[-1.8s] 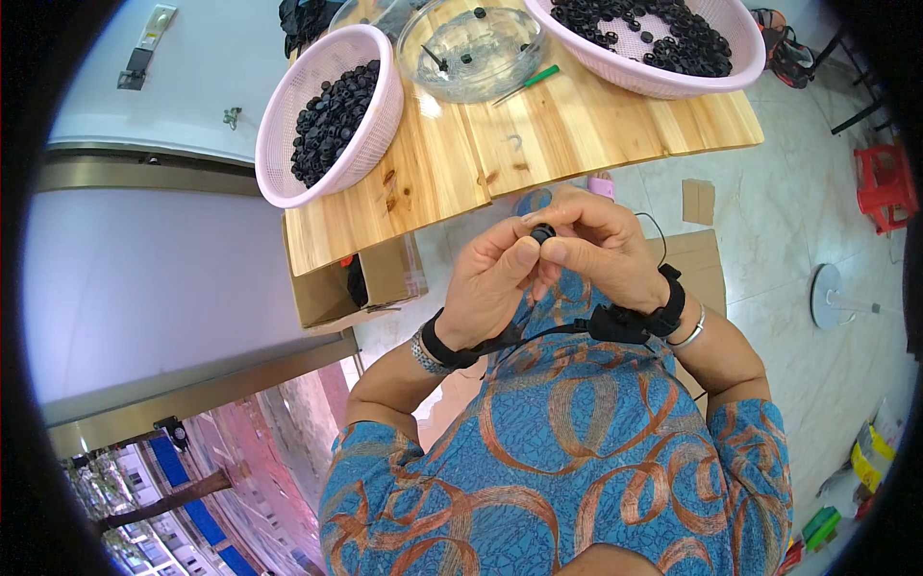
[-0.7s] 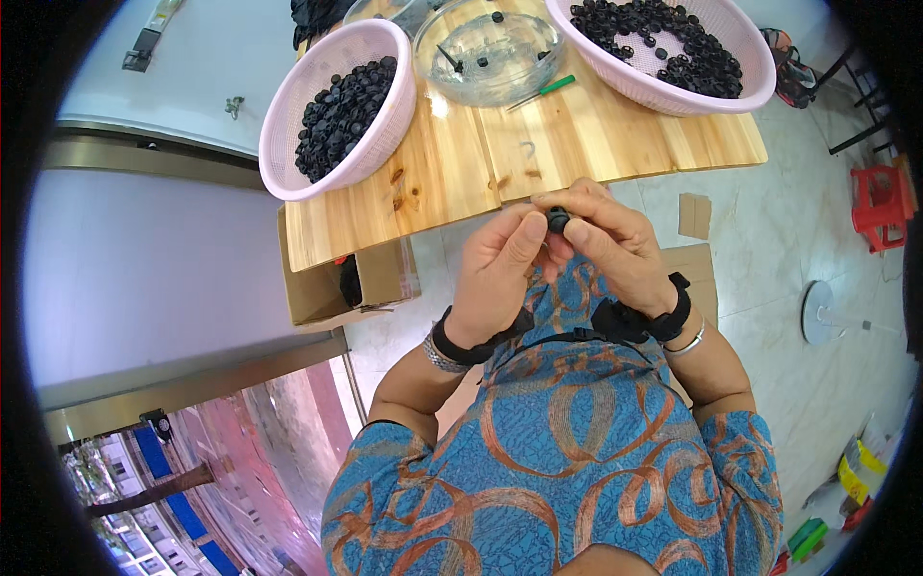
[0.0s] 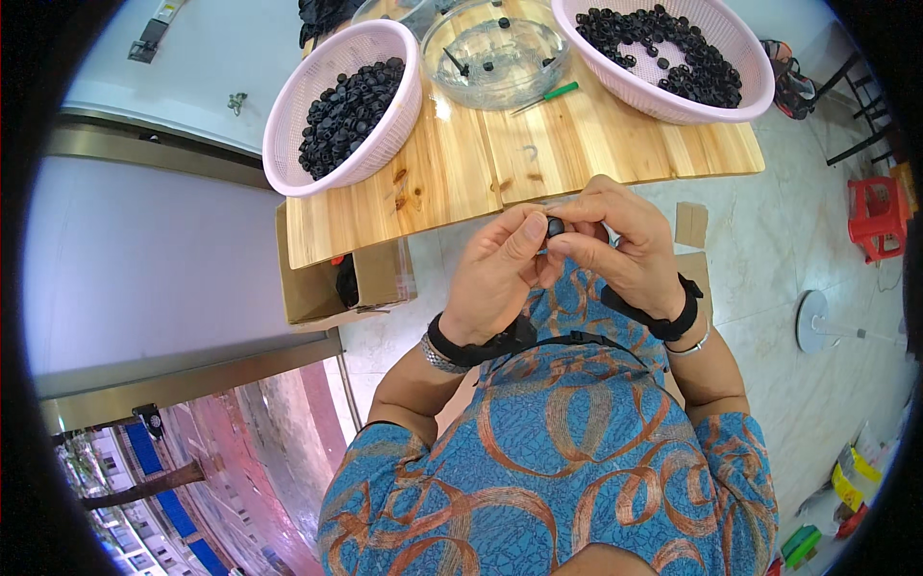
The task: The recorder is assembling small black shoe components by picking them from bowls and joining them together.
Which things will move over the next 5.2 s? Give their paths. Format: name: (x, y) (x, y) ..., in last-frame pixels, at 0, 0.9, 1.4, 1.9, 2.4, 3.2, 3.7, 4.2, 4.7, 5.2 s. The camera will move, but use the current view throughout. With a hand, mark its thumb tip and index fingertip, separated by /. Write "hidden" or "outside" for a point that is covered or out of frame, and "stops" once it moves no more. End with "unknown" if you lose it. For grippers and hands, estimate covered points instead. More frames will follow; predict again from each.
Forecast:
round black plastic fastener: (554, 228) (457, 206) (428, 203) (430, 205) (453, 207) (452, 211) (451, 195) (468, 189) (394, 139) hidden
green-handled screwdriver: (549, 95) (549, 95) (548, 102) (503, 198) (472, 212) (479, 224) (478, 208) (488, 201) (512, 173) (581, 122)
left hand: (526, 216)/(563, 220) (452, 216)/(461, 193) (410, 215)/(432, 192) (411, 210)/(438, 188) (428, 207)/(467, 191) (428, 208)/(469, 197) (428, 196)/(463, 183) (441, 190)/(474, 178) (392, 146)/(395, 126) (285, 59)/(298, 59)
right hand: (563, 246)/(555, 215) (570, 170)/(571, 155) (573, 104)/(562, 91) (526, 206)/(504, 185) (528, 234)/(493, 202) (526, 240)/(502, 219) (516, 233)/(490, 206) (522, 213)/(505, 199) (537, 192)/(525, 174) (601, 138)/(598, 125)

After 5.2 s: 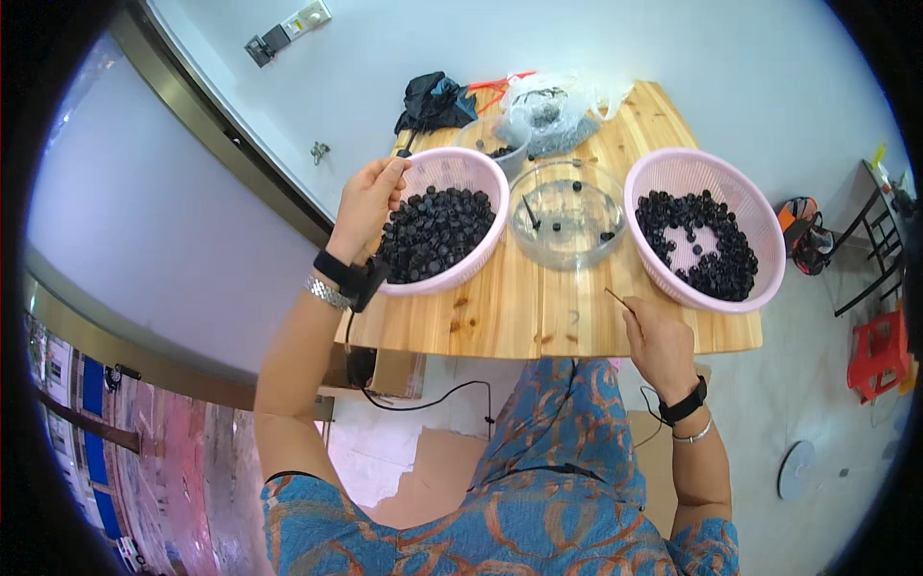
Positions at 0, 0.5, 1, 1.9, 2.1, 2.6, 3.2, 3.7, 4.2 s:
green-handled screwdriver: (620, 300) (603, 305) (597, 299) (607, 304) stops
round black plastic cap: (557, 226) (557, 226) (557, 226) (557, 226) (557, 226) hidden hidden hidden (484, 347)
left hand: (401, 161)/(410, 165) (428, 139)/(440, 140) (460, 113)/(464, 110) (491, 158)/(495, 156) (498, 151)/(494, 149) (549, 234)/(553, 221) (546, 175)/(546, 169) (477, 382)/(479, 372) (476, 351)/(491, 341)
right hand: (632, 315)/(632, 303) (624, 322)/(623, 311) (628, 337)/(617, 315) (682, 341)/(687, 313) (668, 353)/(672, 327) (627, 358)/(621, 333) (600, 247)/(594, 242) (572, 234)/(576, 228) (553, 208)/(556, 214)

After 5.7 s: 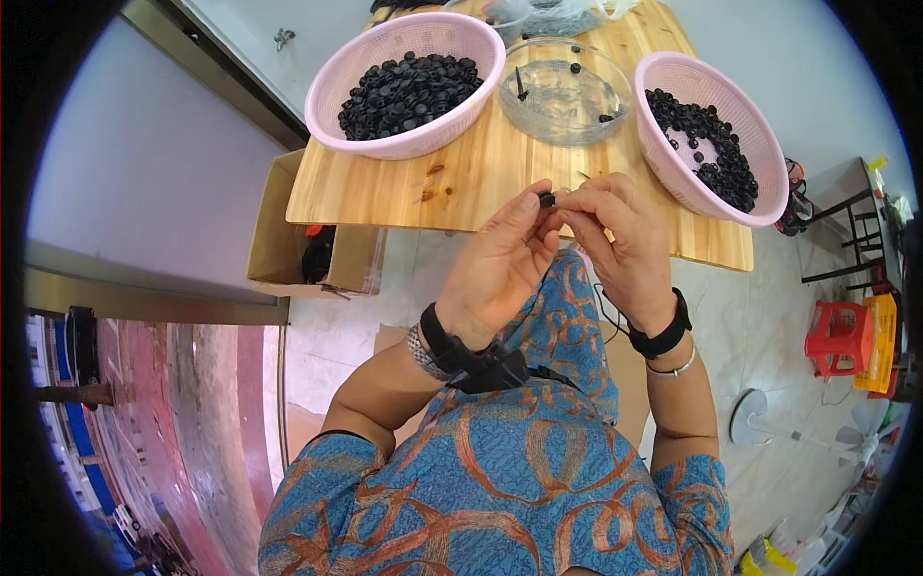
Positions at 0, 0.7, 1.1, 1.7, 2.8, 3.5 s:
round black plastic cap: (547, 199) (571, 210) (585, 216) (639, 221) (595, 205) (588, 193)
left hand: (524, 201)/(546, 189) (549, 217)/(561, 208) (565, 217)/(578, 212) (611, 219)/(622, 216) (579, 209)/(589, 194) (577, 211)/(583, 185)
right hand: (573, 219)/(574, 205) (583, 234)/(584, 216) (598, 235)/(605, 205) (639, 240)/(652, 209) (717, 172)/(715, 167) (633, 211)/(631, 197)

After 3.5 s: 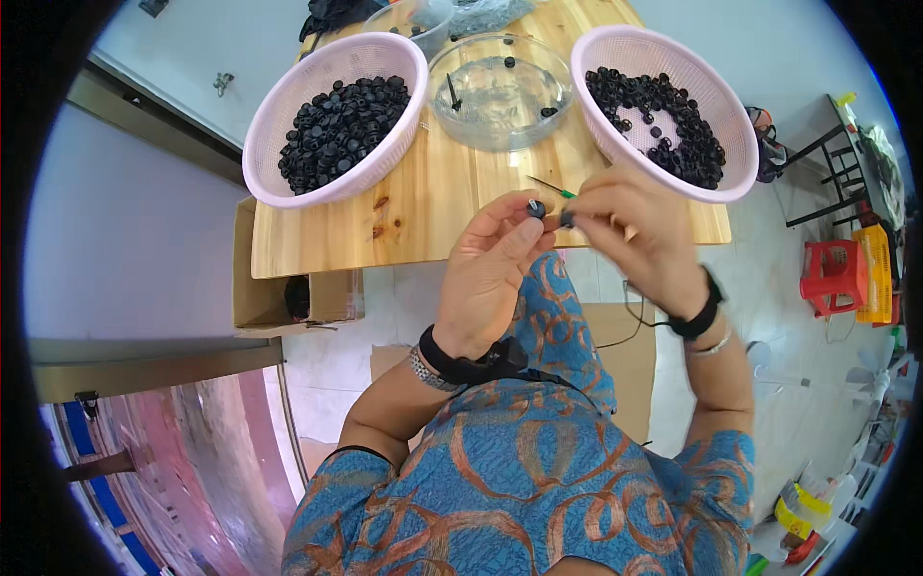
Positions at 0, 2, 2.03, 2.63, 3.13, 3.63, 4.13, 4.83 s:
round black plastic cap: (537, 209) (573, 251) (572, 248) (562, 250) (567, 258) (551, 264) (550, 262) (540, 260)
small black plastic base: (567, 219) (622, 258) (621, 257) (617, 263) (614, 268) (587, 281) (590, 286) (586, 277)
left hand: (529, 228)/(531, 197) (562, 258)/(570, 237) (561, 257)/(569, 235) (563, 271)/(558, 236) (566, 279)/(565, 242) (554, 280)/(554, 244) (556, 281)/(555, 248) (523, 261)/(549, 240)
right hand: (588, 219)/(583, 206) (618, 274)/(627, 248) (617, 273)/(625, 248) (616, 276)/(619, 249) (613, 283)/(618, 258) (585, 294)/(593, 267) (588, 303)/(595, 274) (587, 292)/(593, 269)

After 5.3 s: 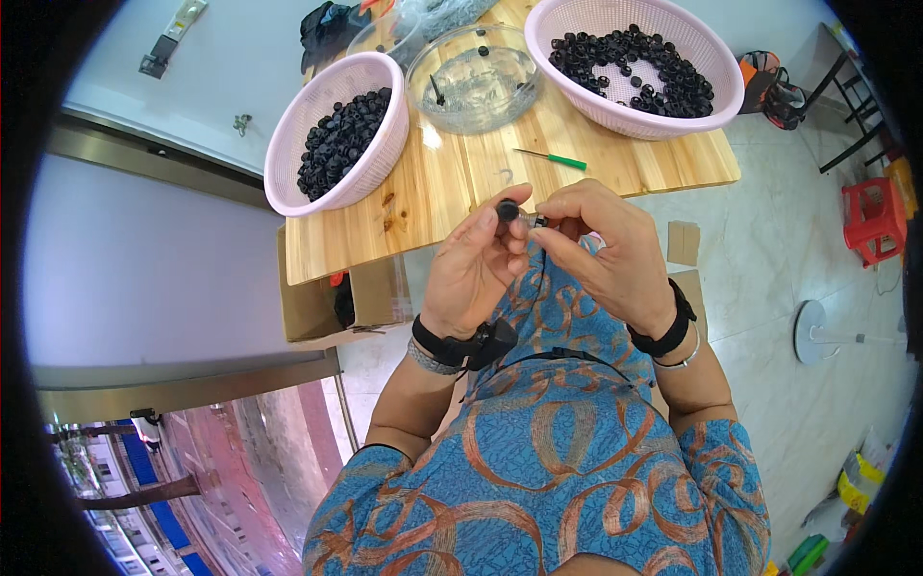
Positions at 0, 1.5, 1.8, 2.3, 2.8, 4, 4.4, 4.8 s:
round black plastic cap: (506, 210) (531, 216) (533, 220) (534, 221) (531, 223) (537, 239) (543, 251) (544, 252)
small black plastic base: (539, 222) (547, 222) (547, 224) (544, 223) (542, 226) (545, 240) (549, 248) (549, 251)
left hand: (483, 211)/(522, 191) (518, 229)/(526, 201) (522, 231)/(528, 206) (520, 231)/(524, 205) (522, 235)/(526, 208) (519, 253)/(529, 224) (526, 261)/(538, 234) (525, 260)/(540, 237)
right hand: (548, 234)/(548, 215) (554, 234)/(564, 221) (556, 236)/(563, 221) (554, 237)/(562, 222) (552, 243)/(565, 227) (554, 260)/(566, 238) (558, 274)/(583, 246) (552, 279)/(567, 241)

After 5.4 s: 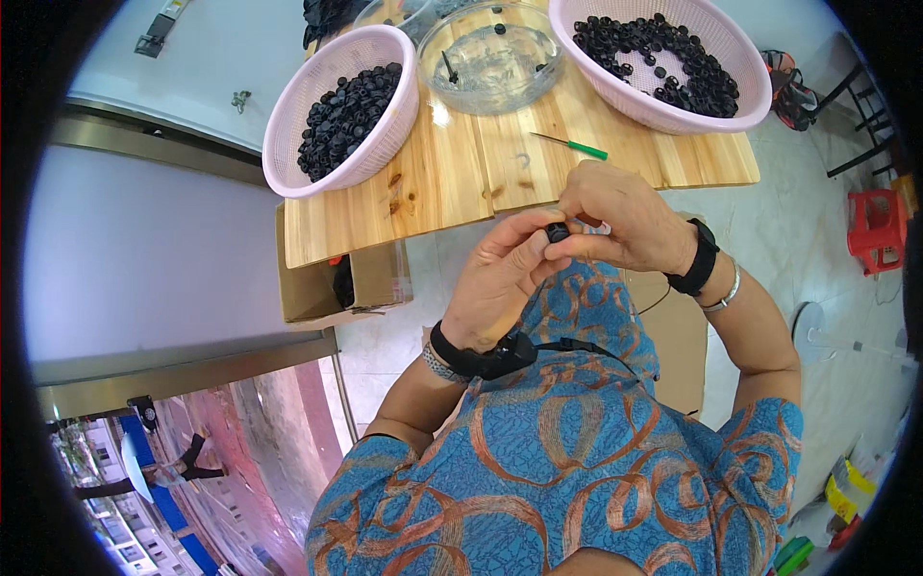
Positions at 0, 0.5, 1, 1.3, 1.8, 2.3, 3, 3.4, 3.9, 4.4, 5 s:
round black plastic cap: (555, 233) (532, 219) (499, 198) (493, 200) (489, 197) (496, 203) (496, 207) (494, 208) (498, 210) (504, 211) (506, 217)
small black plastic base: (560, 230) (536, 219) (505, 196) (499, 198) (495, 194) (503, 199) (504, 202) (501, 203) (505, 205) (510, 206) (512, 213)
left hand: (534, 241)/(553, 217) (517, 226)/(525, 200) (483, 204)/(490, 179) (479, 207)/(486, 177) (471, 202)/(479, 175) (475, 208)/(492, 179) (484, 218)/(489, 181) (483, 222)/(490, 182) (484, 222)/(492, 187) (493, 227)/(500, 192) (494, 231)/(502, 201)
right hand: (561, 262)/(583, 224) (540, 244)/(560, 212) (520, 219)/(526, 194) (510, 221)/(518, 193) (504, 222)/(500, 190) (508, 221)/(534, 206) (514, 227)/(519, 207) (518, 228)/(515, 207) (519, 227)/(516, 204) (521, 232)/(513, 201) (517, 237)/(518, 211)

